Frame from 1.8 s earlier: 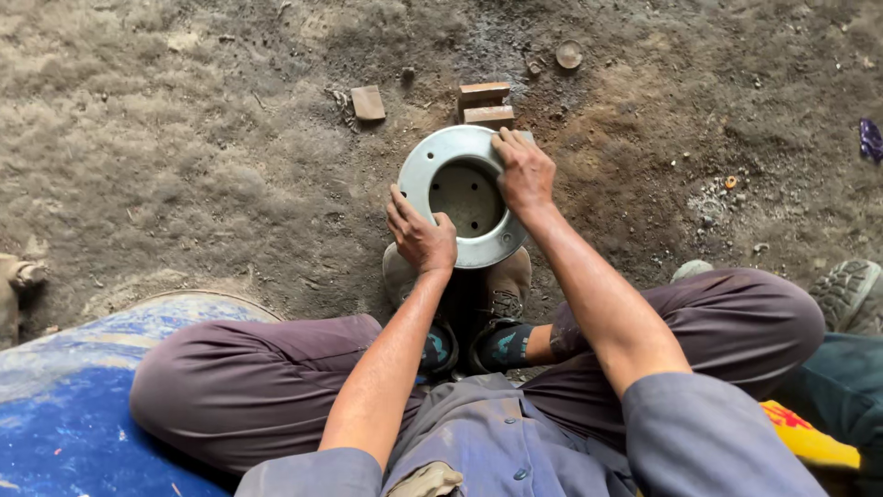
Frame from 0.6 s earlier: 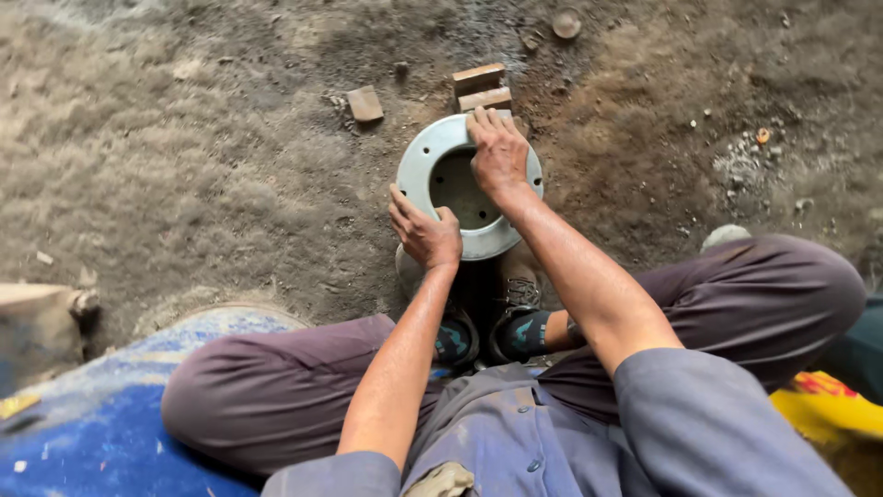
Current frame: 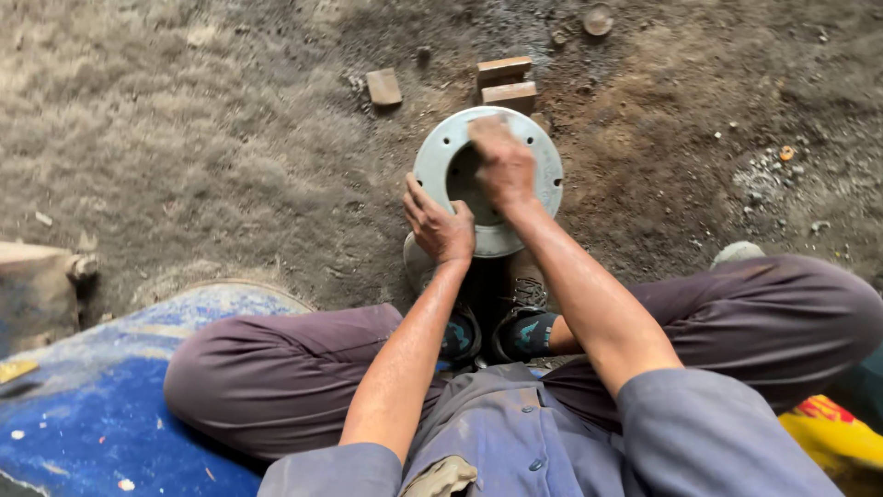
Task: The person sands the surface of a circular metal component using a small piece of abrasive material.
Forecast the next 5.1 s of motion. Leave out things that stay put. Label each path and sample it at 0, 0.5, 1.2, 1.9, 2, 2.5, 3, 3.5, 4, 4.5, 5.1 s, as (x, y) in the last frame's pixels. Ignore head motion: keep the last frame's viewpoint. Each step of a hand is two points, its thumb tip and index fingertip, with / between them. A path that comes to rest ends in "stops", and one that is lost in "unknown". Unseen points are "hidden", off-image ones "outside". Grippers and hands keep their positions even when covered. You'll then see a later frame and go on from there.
small grey piece of sandpaper: (490, 126) (426, 144) (418, 141) (451, 123) (513, 114) (431, 134) (515, 119) (517, 112) (495, 112) (526, 204) (490, 236)
right hand: (493, 156)/(472, 128) (419, 166)/(402, 149) (418, 172)/(400, 152) (460, 152)/(440, 127) (507, 134)/(492, 117) (440, 155)/(422, 136) (510, 140)/(495, 109) (509, 136)/(495, 104) (486, 142)/(473, 112) (523, 220)/(509, 195) (493, 251)/(484, 232)

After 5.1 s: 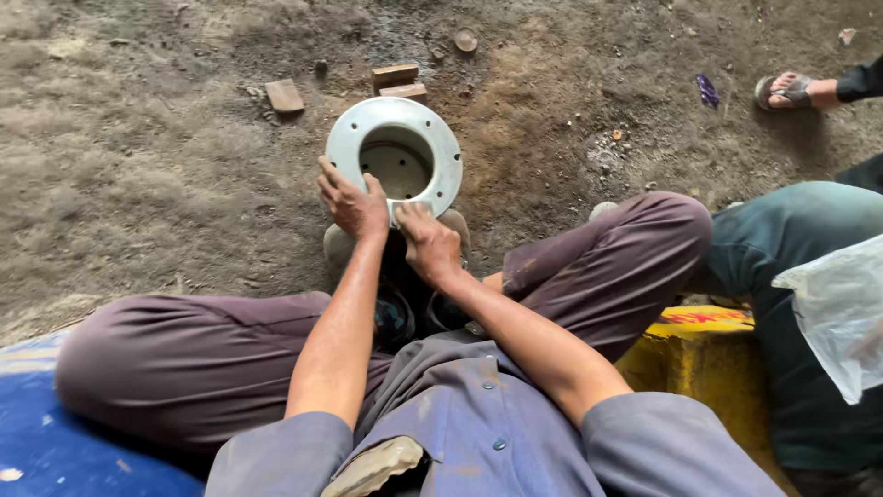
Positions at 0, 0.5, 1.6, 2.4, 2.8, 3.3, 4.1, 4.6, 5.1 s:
small grey piece of sandpaper: (410, 211) (380, 224) (325, 177) (308, 147) (429, 119) (361, 117) (429, 121) (353, 132) (358, 104)
left hand: (367, 177)/(319, 159) (292, 170)/(320, 167) (278, 188)/(321, 159) (350, 170)/(316, 159) (361, 170)/(325, 162) (354, 177)/(324, 174) (360, 175)/(327, 172) (352, 178)/(325, 175) (351, 153)/(316, 151)
right hand: (414, 226)/(404, 207) (379, 241)/(365, 224) (339, 202)/(317, 178) (315, 169)/(297, 149) (417, 135)/(407, 110) (368, 144)/(348, 118) (425, 142)/(408, 116) (366, 164)/(347, 143) (353, 121)/(333, 98)

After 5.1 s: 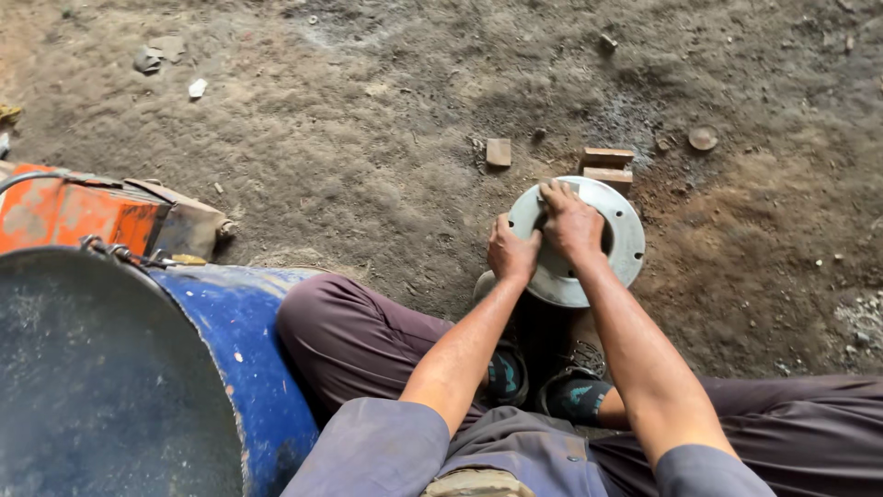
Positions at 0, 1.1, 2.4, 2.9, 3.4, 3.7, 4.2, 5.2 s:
small grey piece of sandpaper: (560, 192) (629, 224) (631, 198) (633, 200) (627, 204) (586, 192) (614, 256) (567, 288)
left hand: (537, 229)/(509, 218) (549, 246)/(535, 203) (547, 244)/(541, 202) (544, 244)/(539, 201) (542, 246)/(536, 203) (541, 250)/(533, 206) (541, 256)/(530, 214) (550, 279)/(551, 271)
right hand: (550, 204)/(542, 181) (606, 241)/(611, 214) (619, 225)/(611, 201) (631, 230)/(611, 206) (627, 231)/(606, 208) (589, 212)/(575, 186) (615, 274)/(602, 243) (563, 309)/(559, 284)

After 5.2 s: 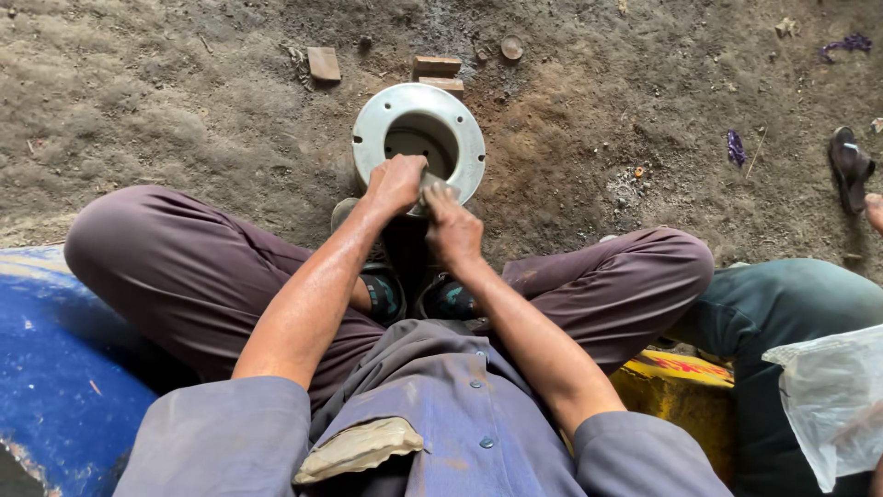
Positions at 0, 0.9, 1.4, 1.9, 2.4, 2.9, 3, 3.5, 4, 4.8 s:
small grey piece of sandpaper: (436, 189) (463, 165) (480, 155) (487, 169) (472, 183) (475, 173) (474, 178) (475, 172) (475, 169) (460, 190)
left hand: (417, 183)/(417, 175) (457, 197)/(473, 170) (471, 173)/(490, 157) (481, 184)/(499, 171) (464, 204)/(484, 186) (469, 192)/(488, 173) (465, 196)/(486, 172) (470, 187)/(487, 169) (472, 185)/(487, 164) (451, 206)/(474, 187)
right hand: (435, 210)/(427, 184) (514, 168)/(514, 155) (504, 164)/(503, 152) (487, 163)/(484, 152) (504, 157)/(482, 152) (505, 155)/(488, 151) (496, 152)/(486, 146) (496, 150)/(483, 145) (499, 146)/(480, 144) (493, 151)/(480, 143)

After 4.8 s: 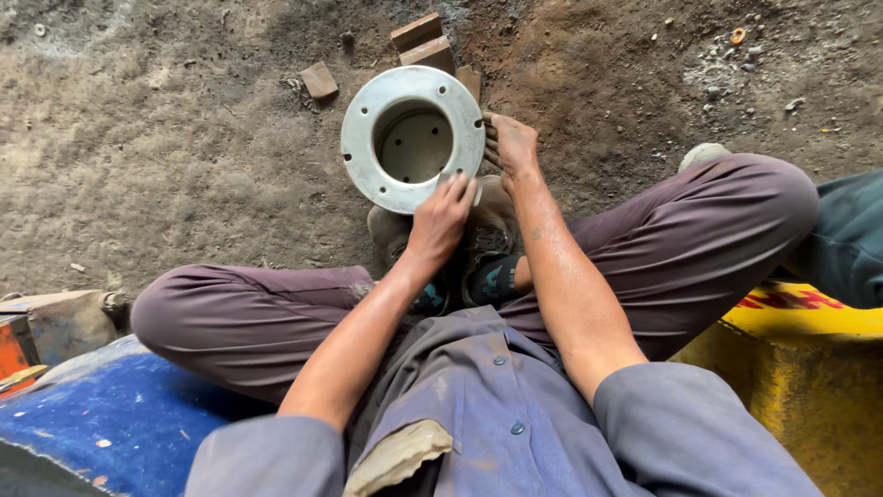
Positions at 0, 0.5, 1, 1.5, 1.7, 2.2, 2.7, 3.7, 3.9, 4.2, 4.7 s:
small grey piece of sandpaper: (459, 186) (469, 157) (462, 163) (440, 199) (458, 166) (436, 200) (478, 136) (468, 133) (469, 152) (469, 156) (467, 146)
left hand: (458, 204)/(472, 177) (464, 180)/(481, 158) (458, 186)/(473, 162) (434, 219)/(451, 200) (458, 187)/(470, 170) (428, 220)/(446, 203) (478, 148)/(485, 138) (477, 150)/(482, 133) (470, 172)/(479, 149) (473, 175)/(480, 147) (474, 164)/(482, 147)
right hand: (496, 119)/(482, 116) (489, 125)/(484, 117) (482, 132)/(481, 122) (484, 131)/(484, 122) (484, 131)/(484, 123) (481, 132)/(481, 125) (511, 114)/(491, 127) (491, 126)/(487, 123) (488, 130)/(486, 121) (504, 120)/(489, 130) (502, 120)/(485, 127)

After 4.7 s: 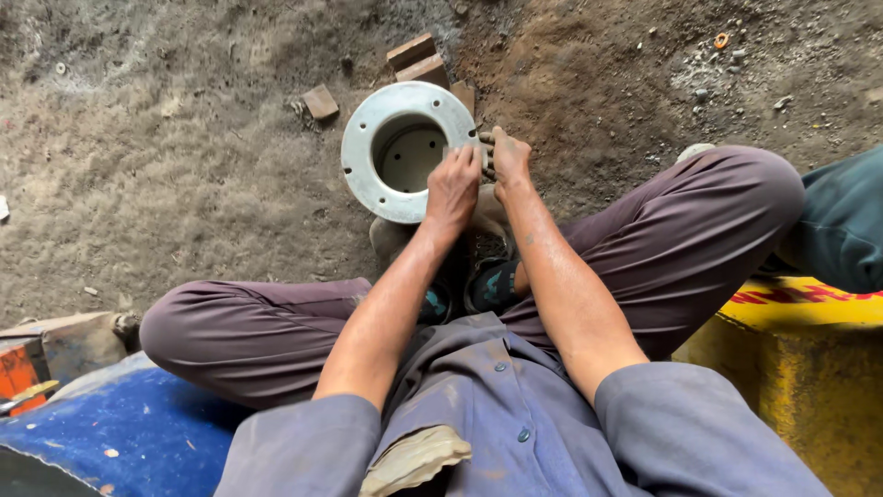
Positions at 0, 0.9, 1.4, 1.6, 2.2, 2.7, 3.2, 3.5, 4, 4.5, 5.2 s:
small grey piece of sandpaper: (462, 155) (469, 157) (446, 183) (452, 186) (454, 205) (416, 212) (444, 219) (394, 180) (394, 172) (398, 170) (402, 117)
left hand: (469, 172)/(476, 156) (464, 172)/(478, 159) (437, 206)/(459, 188) (445, 201)/(462, 182) (447, 219)/(458, 204) (428, 219)/(425, 204) (455, 223)/(447, 210) (401, 184)/(398, 173) (402, 179)/(390, 158) (405, 178)/(398, 157) (405, 130)/(408, 107)
right hand: (497, 129)/(481, 137) (492, 135)/(481, 135) (485, 138)/(480, 137) (482, 136)/(483, 134) (482, 149)/(488, 142) (483, 137)/(506, 101) (489, 139)/(511, 91) stops

